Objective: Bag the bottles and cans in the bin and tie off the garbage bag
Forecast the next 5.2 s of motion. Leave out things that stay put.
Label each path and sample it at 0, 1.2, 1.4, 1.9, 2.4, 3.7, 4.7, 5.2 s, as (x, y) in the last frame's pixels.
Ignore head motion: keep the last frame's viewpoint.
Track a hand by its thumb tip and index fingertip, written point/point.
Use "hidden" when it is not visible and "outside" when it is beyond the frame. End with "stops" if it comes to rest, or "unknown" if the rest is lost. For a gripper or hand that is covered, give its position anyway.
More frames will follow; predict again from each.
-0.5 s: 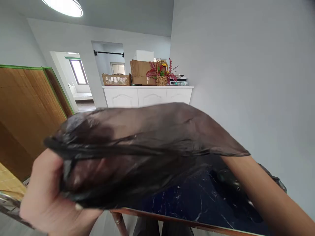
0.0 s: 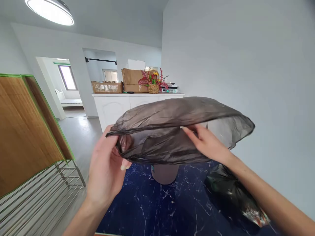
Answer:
black plastic bin liner: (177, 130) (156, 164) (160, 162) (161, 162) (166, 164) (164, 166) (212, 138) (212, 138)
small mauve trash bin: (164, 172) (164, 172) (164, 172) (164, 172) (164, 172) (157, 183) (208, 156) (208, 156)
left hand: (126, 129)/(122, 147) (124, 134)/(119, 148) (137, 140)/(133, 146) (133, 139)/(130, 145) (143, 169)/(139, 168) (127, 194)/(124, 199) (129, 191)/(125, 198) (133, 188)/(127, 193)
right hand: (183, 130)/(180, 121) (155, 162)/(150, 157) (157, 176)/(159, 176) (160, 144)/(156, 143) (178, 137)/(168, 148) (167, 174)/(169, 172) (219, 161)/(217, 154) (196, 196)/(191, 197)

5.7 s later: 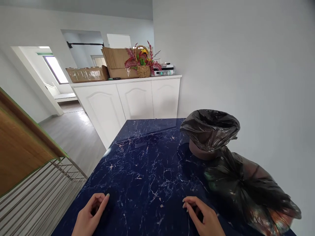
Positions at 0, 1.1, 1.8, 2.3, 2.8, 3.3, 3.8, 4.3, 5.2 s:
black garbage bag: (249, 190) (249, 190) (249, 190) (249, 190) (231, 189) (189, 190) (147, 195) (153, 199) (144, 210)
left hand: (110, 197)/(105, 201) (105, 199)/(102, 203) (104, 200)/(101, 204) (104, 201)/(101, 204) (104, 202)/(102, 206) (106, 201)/(102, 206) (114, 200)/(113, 204) (146, 186)/(147, 183) (123, 176)/(124, 179)
right hand: (186, 203)/(183, 204) (188, 211)/(184, 210) (187, 212)/(182, 210) unknown

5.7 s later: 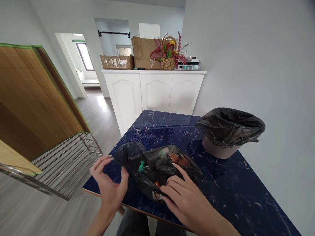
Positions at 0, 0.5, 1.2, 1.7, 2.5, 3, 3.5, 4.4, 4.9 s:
black garbage bag: (157, 170) (162, 177) (161, 174) (161, 174) (162, 180) (159, 182) (159, 179) (160, 176) (160, 176)
clear bottle with teal cap: (147, 170) (147, 170) (147, 170) (161, 174) (118, 165) (107, 142) (122, 137) (126, 132) (123, 132)
left hand: (124, 167)/(117, 162) (140, 179)/(140, 182) (137, 172)/(139, 153) (143, 178)/(147, 166) (105, 153)/(110, 149) (107, 129)/(107, 126) (122, 123)/(121, 122) (127, 120)/(125, 119) (126, 137)/(124, 135)
right hand: (164, 195)/(157, 195) (172, 203)/(172, 207) (189, 187)/(185, 163) (188, 184)/(184, 173) (196, 183)/(195, 179) stops

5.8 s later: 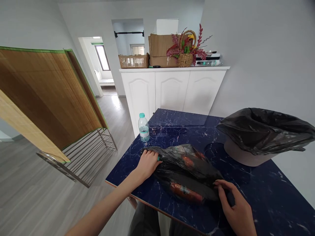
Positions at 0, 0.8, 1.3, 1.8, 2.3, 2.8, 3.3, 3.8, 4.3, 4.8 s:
clear bottle with teal cap: (160, 158) (159, 153) (158, 152) (158, 152) (158, 152) (156, 150) (127, 133) (136, 134) stops
left hand: (161, 161)/(158, 158) (161, 156)/(157, 153) (159, 154)/(158, 149) (159, 154)/(158, 149) (159, 154)/(158, 148) (138, 141)/(139, 139) (124, 121)/(119, 120) (138, 120)/(133, 122) (139, 124)/(131, 119) (174, 191)/(174, 177)
right hand: (219, 187)/(216, 182) (218, 187)/(216, 182) (218, 187)/(216, 182) (218, 187)/(216, 182) (218, 187)/(216, 182) (218, 188)/(216, 182) (218, 188)/(217, 183) (218, 188)/(216, 183) (218, 188)/(216, 182) (216, 197)/(214, 188)

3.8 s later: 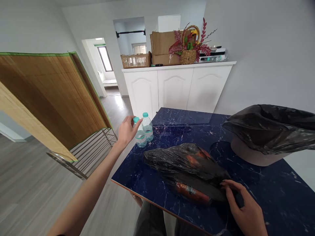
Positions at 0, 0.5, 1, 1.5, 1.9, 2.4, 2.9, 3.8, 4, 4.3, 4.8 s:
black garbage bag: (187, 172) (187, 172) (190, 173) (186, 180) (187, 175) (185, 184) (186, 183) (186, 179) (187, 179) (188, 181) (194, 178)
orange soda can: (192, 193) (192, 193) (192, 193) (192, 194) (184, 188) (129, 159) (135, 148) stops
orange soda can: (194, 159) (194, 159) (194, 159) (194, 159) (194, 159) (194, 159) (194, 159) (194, 159) (194, 159) (196, 158) (167, 171)
left hand: (142, 119)/(137, 121) (143, 123)/(134, 118) (180, 190)/(179, 177) (189, 206)/(184, 186) (187, 211)/(181, 181) (128, 165)/(123, 155) (141, 149)/(130, 137) (180, 180)/(185, 174) (186, 173)/(187, 160) (196, 165)/(195, 154) (169, 177)/(164, 160)
right hand: (226, 188)/(224, 182) (226, 188)/(223, 182) (224, 197)/(222, 188) (224, 220)/(217, 210) (222, 214)/(215, 206) (221, 214)/(215, 203) (221, 213)/(216, 202) (202, 195)/(190, 179) (204, 184)/(195, 166) (202, 166)/(196, 153) (207, 163)/(203, 153)

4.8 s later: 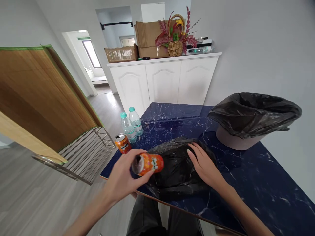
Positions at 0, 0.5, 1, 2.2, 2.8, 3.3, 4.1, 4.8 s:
black garbage bag: (178, 168) (173, 172) (173, 172) (191, 194) (181, 187) (182, 178) (181, 172) (177, 158)
orange soda can: (148, 164) (111, 159) (113, 155) (113, 151) stops
left hand: (150, 170)/(145, 154) (116, 158)/(103, 145) (119, 157)/(102, 142) (138, 150)/(155, 144) (176, 186)/(178, 164) (177, 166)/(181, 154) (165, 203)/(178, 195) (191, 168)/(194, 153)
right hand: (189, 153)/(187, 144) (188, 181)/(181, 165) (209, 167)/(212, 151) outside (190, 175)/(186, 158) (195, 159)/(196, 147) (207, 176)/(203, 159) (195, 163)/(191, 150)

